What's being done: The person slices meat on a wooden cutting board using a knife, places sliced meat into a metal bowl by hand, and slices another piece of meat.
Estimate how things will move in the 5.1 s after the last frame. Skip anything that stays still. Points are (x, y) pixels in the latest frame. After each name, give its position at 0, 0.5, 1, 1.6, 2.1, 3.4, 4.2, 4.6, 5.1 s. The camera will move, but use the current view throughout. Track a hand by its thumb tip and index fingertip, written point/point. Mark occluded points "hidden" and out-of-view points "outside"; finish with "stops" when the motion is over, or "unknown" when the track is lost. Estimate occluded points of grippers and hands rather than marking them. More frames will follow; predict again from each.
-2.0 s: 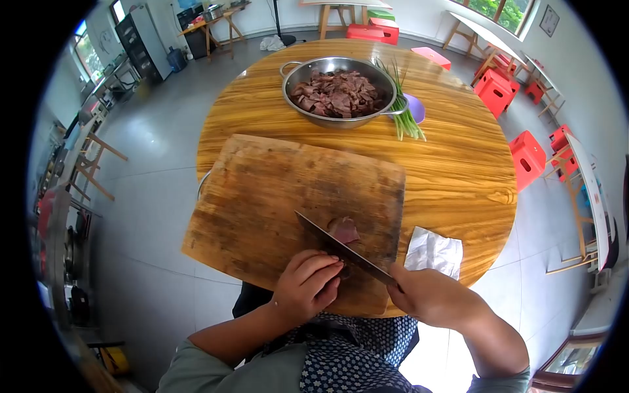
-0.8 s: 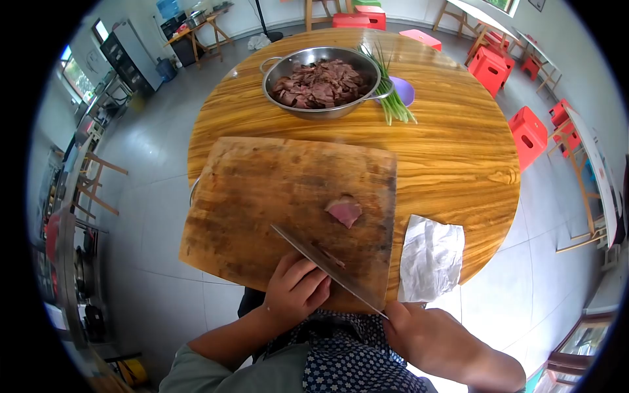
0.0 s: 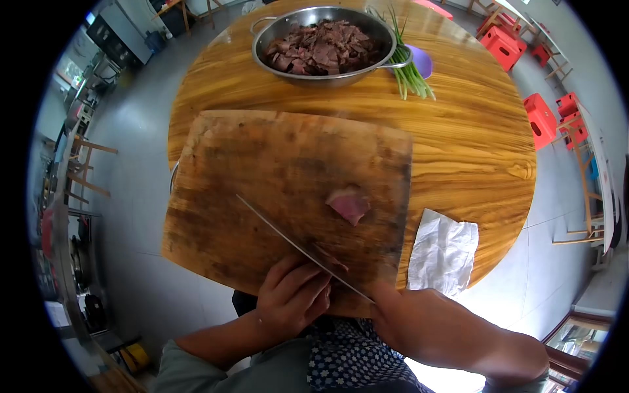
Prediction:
steel cleaver: (309, 253) (321, 268) (338, 274) (362, 194) (334, 279) (351, 293) (306, 262) (326, 272) (337, 278)
right hand: (373, 318)/(386, 307) (386, 327)/(393, 312) (399, 335)/(400, 319) (396, 250)/(400, 247) (389, 351)/(407, 340) (436, 350)/(429, 332) (376, 319)/(380, 305) (390, 330)/(397, 316) (397, 334)/(408, 325)

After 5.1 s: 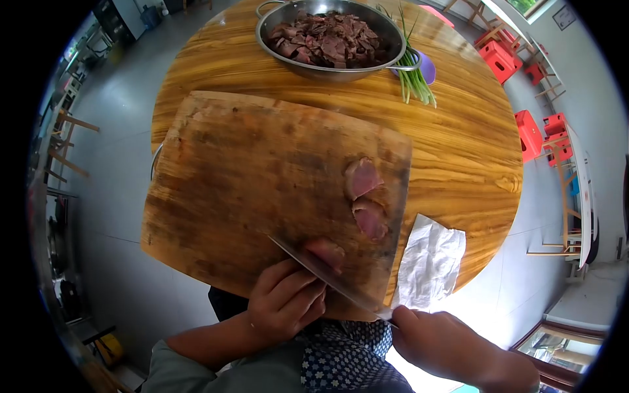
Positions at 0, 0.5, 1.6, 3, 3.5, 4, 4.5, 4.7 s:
steel cleaver: (332, 280) (348, 195) (326, 291) (303, 270) (304, 270) (300, 266) (301, 264) (263, 232)
right hand: (394, 337)/(404, 328) (387, 251)/(380, 232) (383, 363)/(399, 355) (384, 329)/(383, 314) (381, 328)/(378, 312) (374, 327)/(383, 312) (366, 322)/(375, 307) (332, 294)/(337, 274)

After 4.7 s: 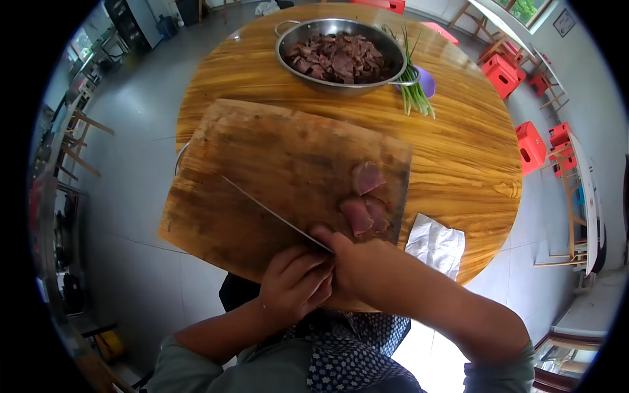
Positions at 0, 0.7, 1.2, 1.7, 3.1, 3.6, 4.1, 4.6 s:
steel cleaver: (280, 217) (445, 228) (436, 258) (413, 261) (409, 262) (411, 261) (425, 268) (439, 269)
pink meat slice: (377, 213) (377, 213) (377, 213) (377, 213) (377, 213) (377, 213) (379, 214) (335, 188)
pink meat slice: (356, 215) (356, 215) (356, 215) (356, 215) (358, 202) (314, 160) (279, 159) (279, 159)
pink meat slice: (322, 235) (331, 222) (319, 206) (305, 139) (250, 152) stops
left hand: (324, 278)/(329, 266) (323, 240)/(321, 212) (327, 224)/(328, 208) (285, 148)/(297, 133) (351, 207)/(345, 185) (303, 166)/(313, 148) (374, 216)/(389, 197) (335, 181)/(346, 177)
right hand: (338, 274)/(344, 257) (433, 294)/(426, 290) (421, 314)/(416, 311) (401, 317)/(397, 310) (393, 319)/(394, 314) (393, 318)/(391, 312) (403, 324)/(400, 320) (411, 327)/(410, 321)

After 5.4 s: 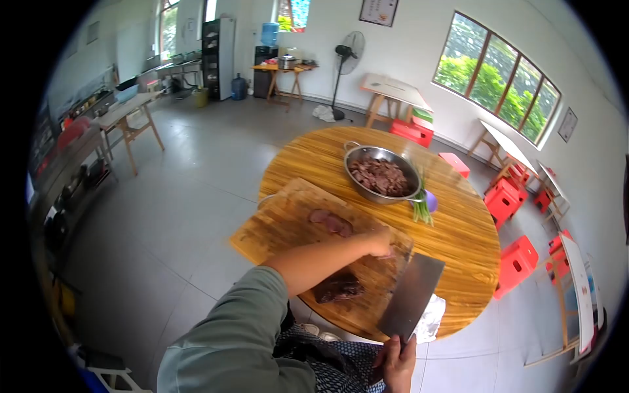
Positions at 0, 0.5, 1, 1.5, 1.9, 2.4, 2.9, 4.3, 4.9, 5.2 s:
steel cleaver: (412, 297) (408, 293) (405, 292) (399, 290) (402, 291) (399, 288) (396, 276) (373, 301) (364, 300) (354, 273)
dark chunk of cured meat: (338, 288) (338, 288) (343, 288) (353, 290) (347, 289) (347, 289) (358, 285) (348, 293) stops
pink meat slice: (385, 253) (338, 219) (334, 216) stops
left hand: (389, 255)/(381, 251) (339, 202)/(338, 192) (343, 302)/(344, 278) (359, 299)/(361, 275) (364, 266)/(364, 266) (308, 230)/(313, 225) (353, 291)/(362, 278) (345, 296)/(350, 292) (347, 297)/(352, 291) (351, 297)/(355, 290)
right hand: (393, 339)/(394, 337) (394, 335)/(395, 336) (387, 336)/(394, 338) (390, 335)/(397, 336) (389, 336)/(396, 336) (391, 333)/(397, 335) (408, 324)/(414, 320) (428, 331)/(426, 329) (417, 333)/(417, 325) (401, 308)/(399, 303)

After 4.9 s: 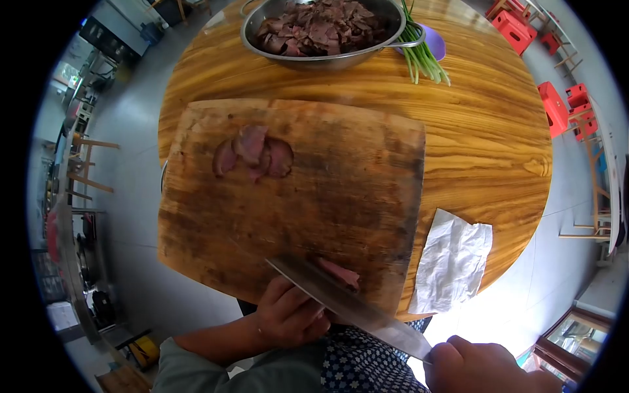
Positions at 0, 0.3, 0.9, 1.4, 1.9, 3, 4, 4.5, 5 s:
steel cleaver: (349, 308) (312, 275) (309, 278) (300, 271) (319, 276) (364, 250) (331, 303) (366, 316) (326, 294)
dark chunk of cured meat: (326, 281) (326, 279) (326, 280) (324, 278) (321, 279) (327, 306) (327, 280) stops
left hand: (321, 304)/(325, 292) (324, 309)/(328, 292) (330, 305)/(331, 293) (321, 313)/(326, 293) (321, 310)/(329, 289) (314, 315)/(335, 314) (326, 311)/(329, 297) stops
right hand: (439, 373)/(440, 359) (411, 345)/(409, 330) (410, 341)/(404, 324) (400, 330)/(397, 317) (402, 333)/(404, 313) (422, 299)/(422, 281) (407, 372)/(420, 363) (437, 380)/(442, 371) (422, 363)/(415, 338)

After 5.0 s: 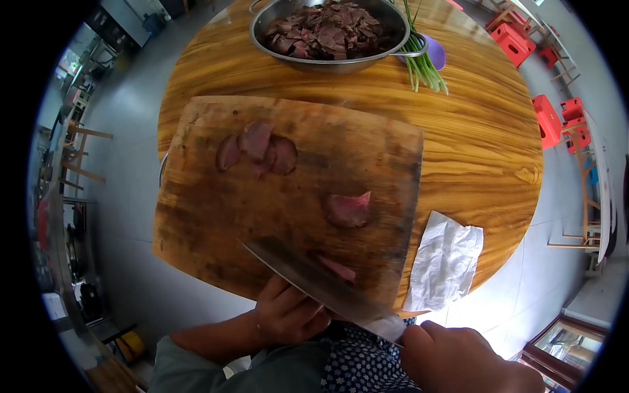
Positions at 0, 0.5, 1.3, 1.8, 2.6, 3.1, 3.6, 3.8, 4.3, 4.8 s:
steel cleaver: (324, 289) (316, 278) (326, 281) (334, 283) (340, 256) (328, 286) (328, 296) (355, 305) (304, 268) (305, 275)
right hand: (418, 357)/(410, 333) (406, 343)/(404, 324) (406, 338)/(410, 329) (408, 333)/(414, 326) (402, 336)/(418, 324) (397, 359)/(406, 347) (399, 364)/(408, 357) (416, 373)/(425, 365) (381, 332)/(392, 318) (392, 333)/(390, 316)

